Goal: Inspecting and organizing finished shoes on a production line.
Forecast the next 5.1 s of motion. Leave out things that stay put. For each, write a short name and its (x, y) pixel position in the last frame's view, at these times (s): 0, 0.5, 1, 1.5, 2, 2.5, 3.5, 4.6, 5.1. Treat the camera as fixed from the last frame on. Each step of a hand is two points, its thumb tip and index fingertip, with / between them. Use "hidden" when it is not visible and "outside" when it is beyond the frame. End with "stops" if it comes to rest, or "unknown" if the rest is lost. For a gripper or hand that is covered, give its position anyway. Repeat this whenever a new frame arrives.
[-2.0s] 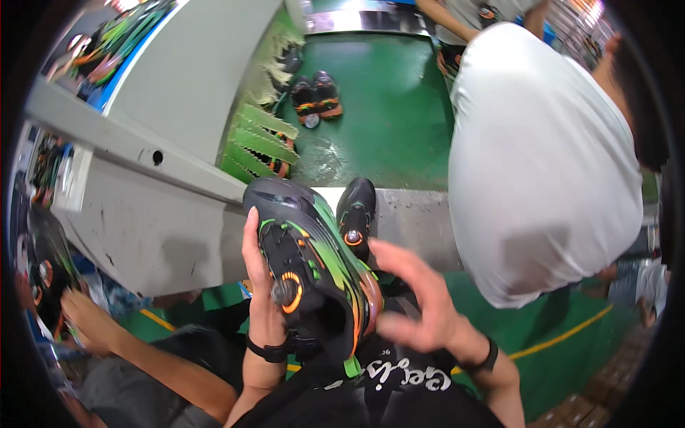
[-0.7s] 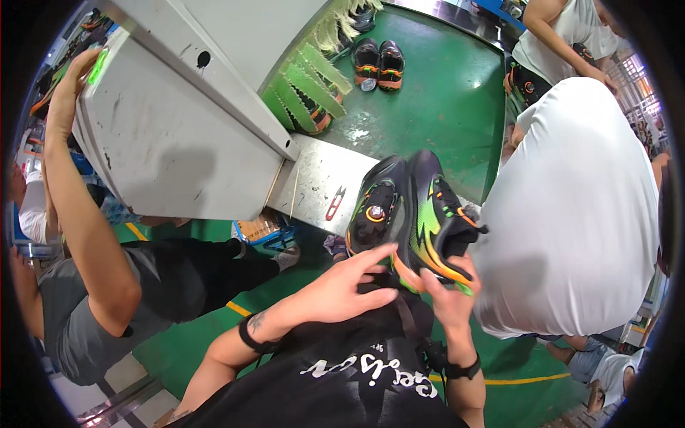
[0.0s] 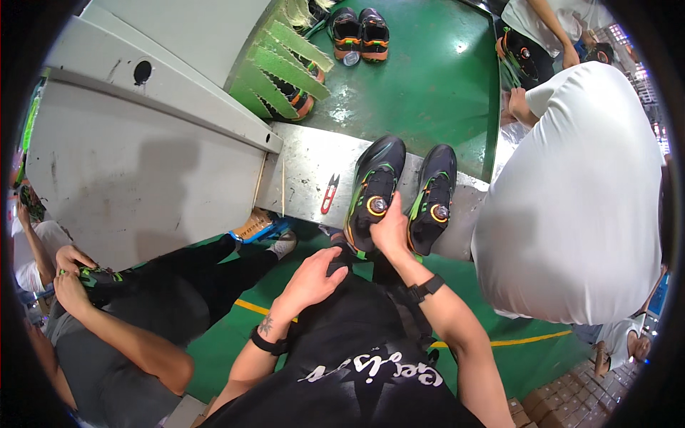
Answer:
black and green sneaker: (432, 199) (432, 199) (432, 199) (432, 199) (432, 199) (446, 249) (469, 293) (413, 285) (388, 205)
black and green sneaker with round tag: (375, 193) (391, 222) (410, 222) (389, 210) (385, 188) (376, 235) (398, 310) (393, 267) (369, 170)
left hand: (346, 269)/(338, 248) (361, 308)/(337, 214) (388, 325)/(362, 216) (361, 251)/(362, 211) (367, 259)/(374, 235) (386, 281)/(388, 246) (423, 387)/(429, 348) (414, 354)/(414, 343) (342, 202)/(340, 186)
right hand: (377, 226)/(397, 195) (410, 249)/(408, 232) (432, 277)/(435, 241) (412, 245)/(414, 215) (421, 259)/(427, 245) (438, 288)/(450, 270) (475, 359)/(494, 332) (452, 387)/(443, 387) (441, 395)/(434, 390)

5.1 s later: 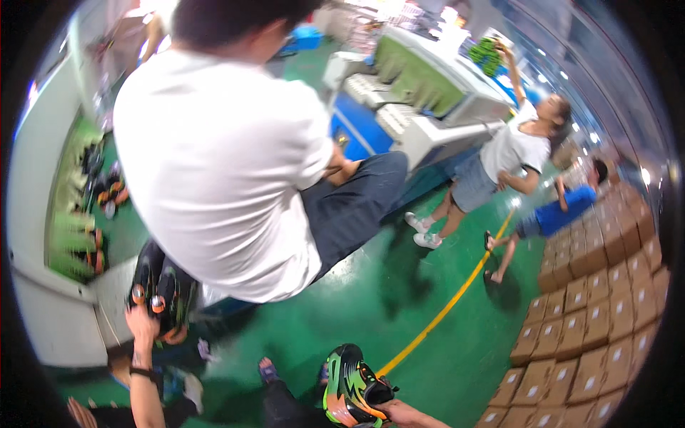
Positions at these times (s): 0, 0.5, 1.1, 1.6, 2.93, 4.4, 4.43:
black and green sneaker: (174, 294) (293, 361) (437, 219) (479, 50) (492, 74) hidden hidden
black and green sneaker with round tag: (144, 278) hidden hidden hidden (483, 62) hidden hidden
pair of black and green sneakers: (355, 387) (391, 346) (491, 225) (510, 78) hidden hidden hidden
left hand: (152, 314)/(143, 304) (260, 383)/(249, 360) (414, 256)/(409, 240) (476, 50)/(477, 47) (497, 100)/(493, 95) (378, 375)/(378, 372) (371, 379)/(371, 375)
right hand: (378, 404)/(369, 406) (400, 376)/(396, 376) (503, 260)/(500, 249) (519, 98)/(514, 98) (494, 52)/(493, 49) (497, 383)/(492, 409) (476, 387)/(472, 410)

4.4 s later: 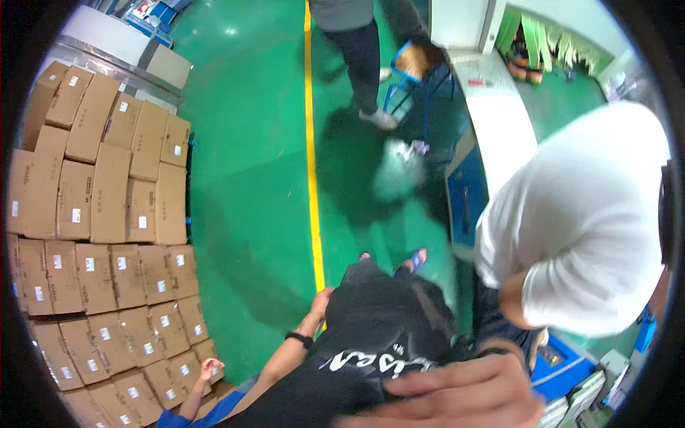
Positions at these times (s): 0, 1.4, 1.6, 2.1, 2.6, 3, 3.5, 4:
black and green sneaker with round tag: (517, 71) (517, 71) (517, 71) (517, 71) (514, 67) (537, 77) (493, 123) (497, 112)
black and green sneaker: (532, 75) (532, 75) (532, 75) (532, 75) (535, 75) (559, 82) (510, 156) (508, 154)
left hand: (334, 290)/(337, 292) (501, 77)/(505, 65) (524, 81)/(531, 68) (518, 84)/(528, 71) (538, 89)/(536, 88) (556, 75)/(556, 89) (466, 148)/(481, 149) (475, 87)/(477, 84)
right hand: (388, 423)/(374, 410) (504, 89)/(507, 84) (510, 106)/(509, 104) (519, 87)/(522, 89) (507, 91)/(511, 93) (504, 109)/(507, 108) (498, 130)/(500, 128) (488, 107)/(515, 132)

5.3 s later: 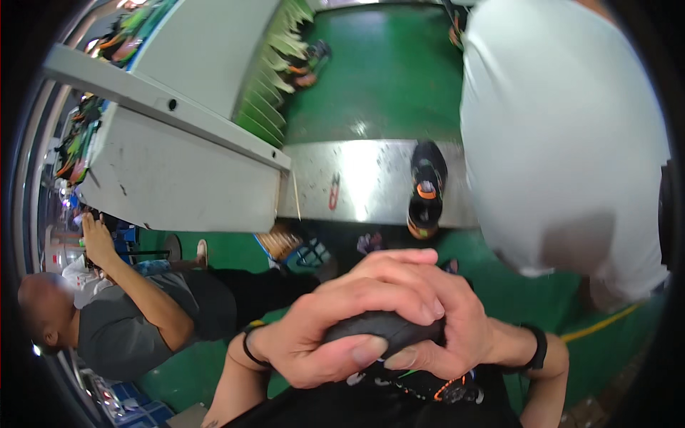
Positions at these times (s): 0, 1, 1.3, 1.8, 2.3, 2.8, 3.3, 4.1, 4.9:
black and green sneaker with round tag: (396, 348) (317, 373) (304, 365) (320, 315) (347, 290) (351, 270) (335, 200) (315, 204) (295, 254)
left hand: (376, 347)/(421, 307) (349, 318)/(380, 315) (333, 318)/(361, 307) (296, 288)/(366, 225) (328, 257)/(385, 217) (355, 242)/(385, 217) (346, 263)/(307, 204) (291, 179)/(326, 141) (268, 241)/(322, 207)
right hand: (385, 360)/(382, 281) (378, 346)/(374, 254) (345, 339)/(362, 267) (362, 297)/(350, 236) (351, 298)/(356, 230) (348, 275)/(363, 221) (330, 148)/(355, 141) (322, 206)/(320, 160) (303, 292)/(302, 221)

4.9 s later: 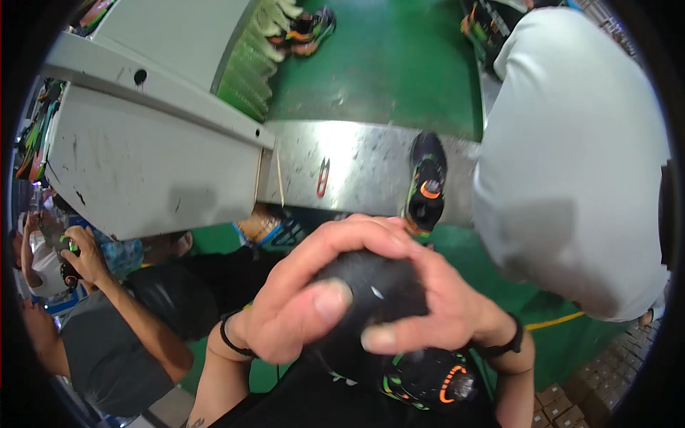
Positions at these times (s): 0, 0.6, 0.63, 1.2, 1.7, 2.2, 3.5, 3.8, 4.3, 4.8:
black and green sneaker with round tag: (385, 326) (378, 329) (381, 318) (352, 204) (368, 166) (378, 146) stops
black and green sneaker: (426, 182) (426, 182) (426, 182) (426, 182) (426, 172) (386, 254) (397, 291) (390, 293) (399, 274) (374, 221)
left hand: (334, 306)/(391, 239) (326, 287)/(357, 251) (332, 261)/(365, 232) (357, 250)/(322, 193) (361, 202)/(343, 170) (293, 216)/(372, 157) (308, 295)/(373, 238) (296, 286)/(366, 187) (345, 221)/(375, 168) (340, 216)/(379, 209)
right hand: (371, 350)/(345, 246) (354, 345)/(343, 253) (356, 328)/(346, 240) (359, 160)/(390, 138) (411, 199)/(439, 178) (420, 310)/(437, 267) (441, 329)/(430, 323) (415, 341)/(433, 298) (416, 336)/(439, 285) (420, 283)/(452, 202)

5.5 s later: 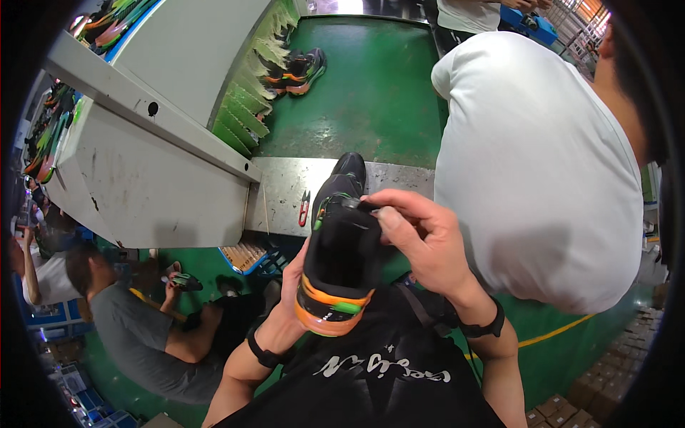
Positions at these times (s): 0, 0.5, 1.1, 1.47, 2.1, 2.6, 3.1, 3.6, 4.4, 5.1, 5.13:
black and green sneaker with round tag: (350, 173) (350, 173) (350, 173) (350, 173) (342, 190) (351, 211) (348, 199) (353, 203) (417, 386) (500, 401) (503, 399)
black and green sneaker: (340, 257) (316, 239) (337, 243) (365, 244) (388, 197) (388, 201) (382, 191) (389, 193) (454, 320) (498, 368) (503, 368)
left hand: (315, 241)/(358, 238) (319, 240)/(352, 237) (345, 259)/(371, 243) (332, 238)/(374, 235) (351, 222)/(361, 199) (348, 178)/(352, 183) (362, 211)/(366, 199) (345, 242)/(338, 224) (391, 367)/(421, 335) (510, 369)/(502, 355) (515, 367)/(507, 354)
right hand: (380, 220)/(371, 207) (398, 259)/(388, 245) (359, 298)/(375, 217) (390, 307)/(402, 275) (380, 244)/(391, 228) (385, 235)/(396, 233) (377, 239)/(385, 225) (373, 238)/(384, 227) (441, 389)/(458, 360) (461, 414)/(479, 404) (466, 412)/(483, 403)

